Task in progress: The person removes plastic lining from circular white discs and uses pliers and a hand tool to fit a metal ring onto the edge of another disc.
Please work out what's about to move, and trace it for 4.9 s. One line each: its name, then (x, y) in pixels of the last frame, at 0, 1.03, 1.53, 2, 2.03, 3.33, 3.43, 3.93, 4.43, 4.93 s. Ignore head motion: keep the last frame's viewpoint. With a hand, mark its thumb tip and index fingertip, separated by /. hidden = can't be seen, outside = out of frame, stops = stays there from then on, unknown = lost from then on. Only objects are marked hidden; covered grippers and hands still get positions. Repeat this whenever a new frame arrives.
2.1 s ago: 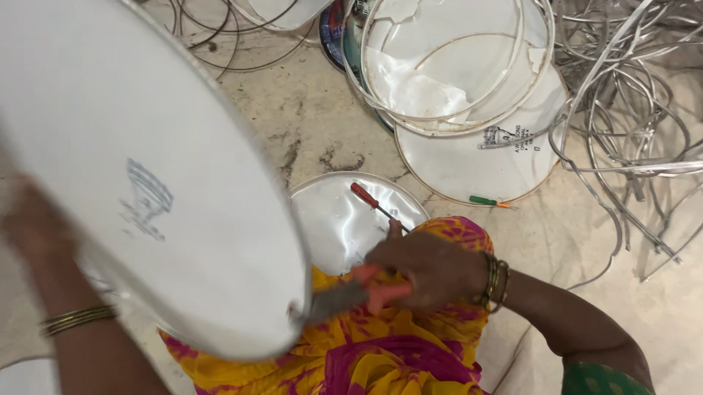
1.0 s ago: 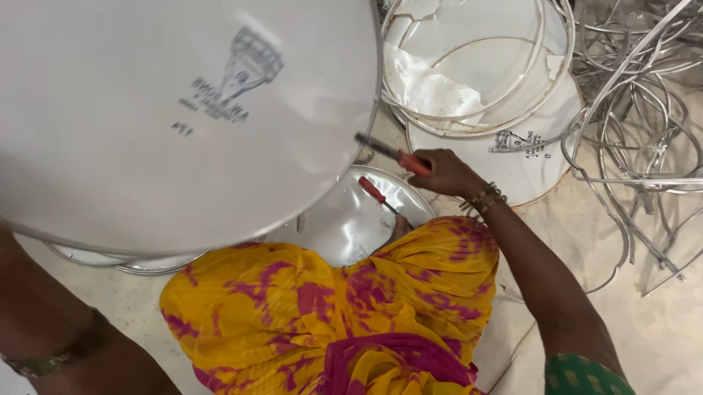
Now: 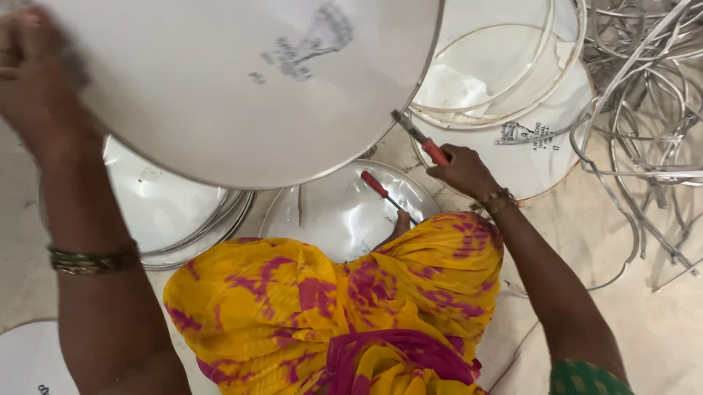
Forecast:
white drumhead disc with metal rim: (253, 60) (315, 147) (252, 108) (300, 191) (303, 193) (275, 174) (279, 174) (274, 171) (279, 173) (270, 177)
red-handled pliers: (426, 143) (393, 252) (494, 137) (500, 159) (496, 158) (413, 89) (422, 91) (414, 72) (433, 68) (397, 83)
left hand: (45, 20)/(52, 25) (285, 183)/(268, 152) (191, 194)/(199, 190) (144, 206)/(111, 192) (148, 206)/(117, 183) (288, 103)/(258, 119) (289, 105)/(258, 121) (280, 105)/(251, 121) (282, 108)/(249, 124) (287, 111)/(254, 126)
right hand: (428, 171)/(437, 162) (408, 268)/(374, 231) (526, 159)/(523, 124) (525, 173)/(562, 122) (520, 173)/(553, 121) (475, 107)/(495, 103) (462, 111)/(497, 103) (445, 72)/(455, 45) (488, 66)/(470, 42) (424, 75)/(413, 77)

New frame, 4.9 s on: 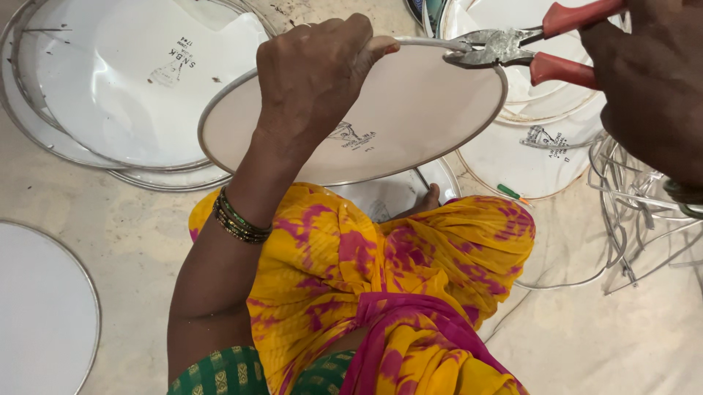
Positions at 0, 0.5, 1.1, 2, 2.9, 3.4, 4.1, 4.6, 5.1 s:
white drumhead disc with metal rim: (354, 112) (351, 117) (322, 142) (315, 121) (311, 127) (337, 156) (316, 124) (310, 115) (308, 128)
red-handled pliers: (538, 47) (527, 66) (467, 115) (444, 68) (423, 66) (428, 106) (446, 79) (423, 57) (401, 29)
left hand: (396, 44)/(349, 50) (373, 56)/(327, 64) (303, 111)/(263, 106) (305, 42)/(258, 63) (265, 90)/(224, 101) (267, 112)/(232, 116) (282, 83)/(235, 90) (265, 67)/(225, 89) (248, 67)/(211, 100)
right hand: (574, 46)/(563, 45) (562, 93)/(609, 52) (510, 177)/(503, 81) (457, 95)/(503, 24) (503, 109)/(446, 15) (491, 139)/(421, 90) (499, 123)/(481, 17) (456, 86)/(477, 21) (491, 47)/(484, 22)

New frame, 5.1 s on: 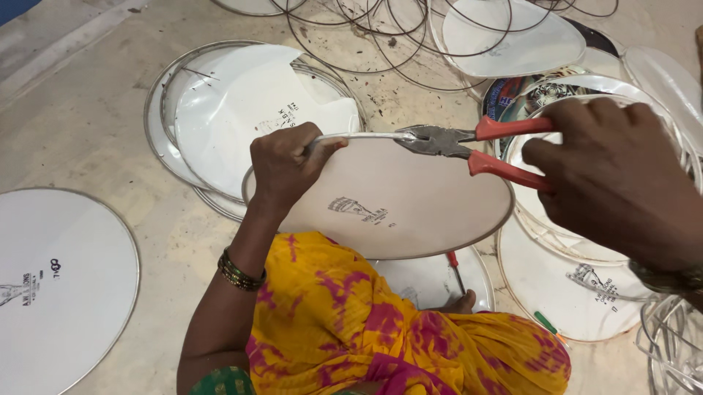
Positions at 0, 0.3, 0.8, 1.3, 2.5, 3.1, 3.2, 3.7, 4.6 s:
white drumhead disc with metal rim: (379, 197) (378, 206) (377, 203) (373, 204) (372, 203) (368, 199) (367, 201) (379, 219) (377, 207)
red-handled pliers: (476, 146) (492, 157) (520, 156) (521, 159) (492, 180) (478, 180) (485, 177) (499, 199) (488, 175)
left hand: (349, 141)/(313, 156) (360, 154)/(320, 165) (370, 157)/(328, 164) (371, 157)/(327, 167) (345, 156)/(308, 164) (344, 149)/(309, 161) (348, 153)/(311, 163) (351, 176)/(319, 176) (357, 150)/(321, 161)
right hand: (549, 179)/(547, 159) (542, 163)/(535, 148) (576, 172)/(562, 152) (595, 172)/(583, 132) (571, 223)/(566, 159) (494, 203)/(551, 170) (515, 215)/(552, 162) (561, 257)/(530, 184) (504, 202)/(561, 165)

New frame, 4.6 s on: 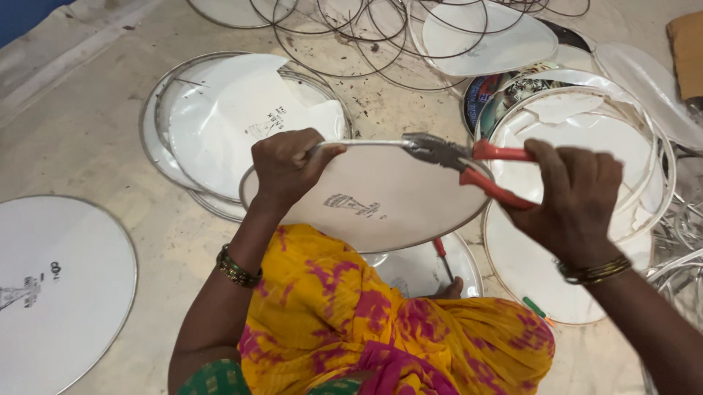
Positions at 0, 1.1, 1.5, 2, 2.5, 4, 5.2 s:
white drumhead disc with metal rim: (368, 197) (360, 202) (369, 207) (362, 198) (356, 197) (355, 200) (350, 201)
red-handled pliers: (470, 161) (462, 155) (472, 166) (467, 162) (449, 137) (464, 127) (460, 138)
left hand: (346, 146)/(312, 158) (322, 160)/(292, 168) (331, 162)/(302, 165) (335, 153)/(303, 164) (324, 139)/(290, 157) (328, 151)/(292, 165) (329, 150)/(292, 167)
right hand: (487, 186)/(535, 146) (527, 204)/(522, 120) (527, 207)/(509, 149) (499, 204)/(525, 139) (489, 145)/(506, 114) (548, 137)/(508, 112) (558, 141)/(522, 105)

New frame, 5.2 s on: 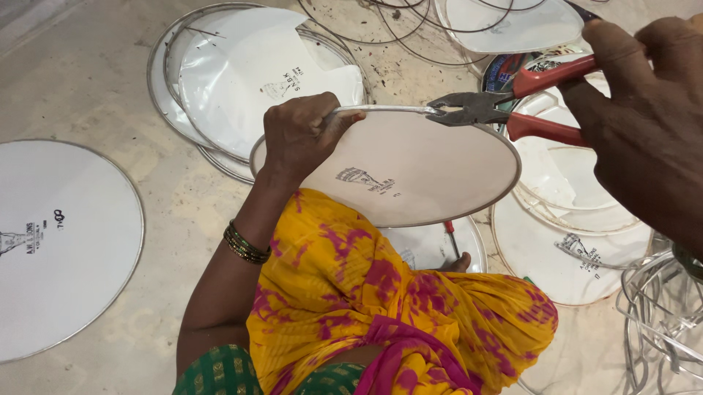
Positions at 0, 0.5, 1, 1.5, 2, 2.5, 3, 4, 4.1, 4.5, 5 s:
red-handled pliers: (512, 106) (495, 114) (515, 112) (514, 112) (503, 122) (495, 130) (505, 155) (494, 146) (494, 143) (507, 121) (631, 181)
left hand: (365, 112)/(323, 128) (367, 115)/(328, 126) (367, 115)/(325, 127) (367, 115)/(327, 127) (358, 114)/(317, 128) (346, 117)/(315, 130) (348, 131)/(325, 136) (344, 112)/(313, 119) (335, 108)/(310, 118) (310, 114)/(303, 127) (288, 106)/(293, 111)
right hand: (621, 115)/(588, 74) (605, 124)/(578, 76) (624, 123)/(576, 78) (618, 127)/(580, 81) (550, 156)/(559, 108) (544, 172)/(533, 100) (562, 206)/(513, 146) (499, 199)/(501, 124) (473, 183)/(489, 119) (482, 161)/(499, 114) (574, 179)/(595, 164)

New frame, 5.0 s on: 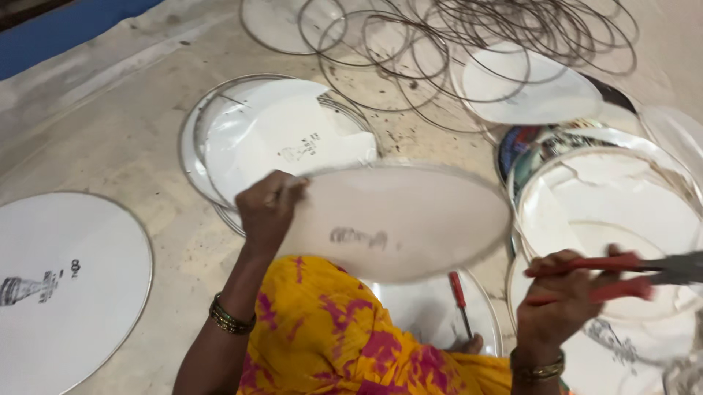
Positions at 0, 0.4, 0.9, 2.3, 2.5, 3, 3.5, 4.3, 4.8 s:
white drumhead disc with metal rim: (387, 222) (451, 142) (465, 193) (459, 196) (461, 203) (460, 209) (479, 212) (456, 203) (456, 259)
red-handled pliers: (643, 274) (495, 282) (492, 261) (448, 375) (447, 371) (442, 365) (429, 361) (470, 320) (561, 366)
left hand: (295, 173)/(300, 177) (393, 204)/(391, 188) (448, 289)/(450, 260) (394, 234)/(372, 197) (403, 245)/(379, 208) (409, 256)/(386, 220) (382, 229)/(360, 195) (422, 199)/(386, 150) (526, 244)/(511, 210)
right hand: (580, 264)/(604, 249) (474, 301)/(479, 279) (462, 285)/(471, 259) outside/(442, 389) outside outside/(430, 367) outside/(415, 362) (466, 349)/(477, 300) outside/(537, 360)

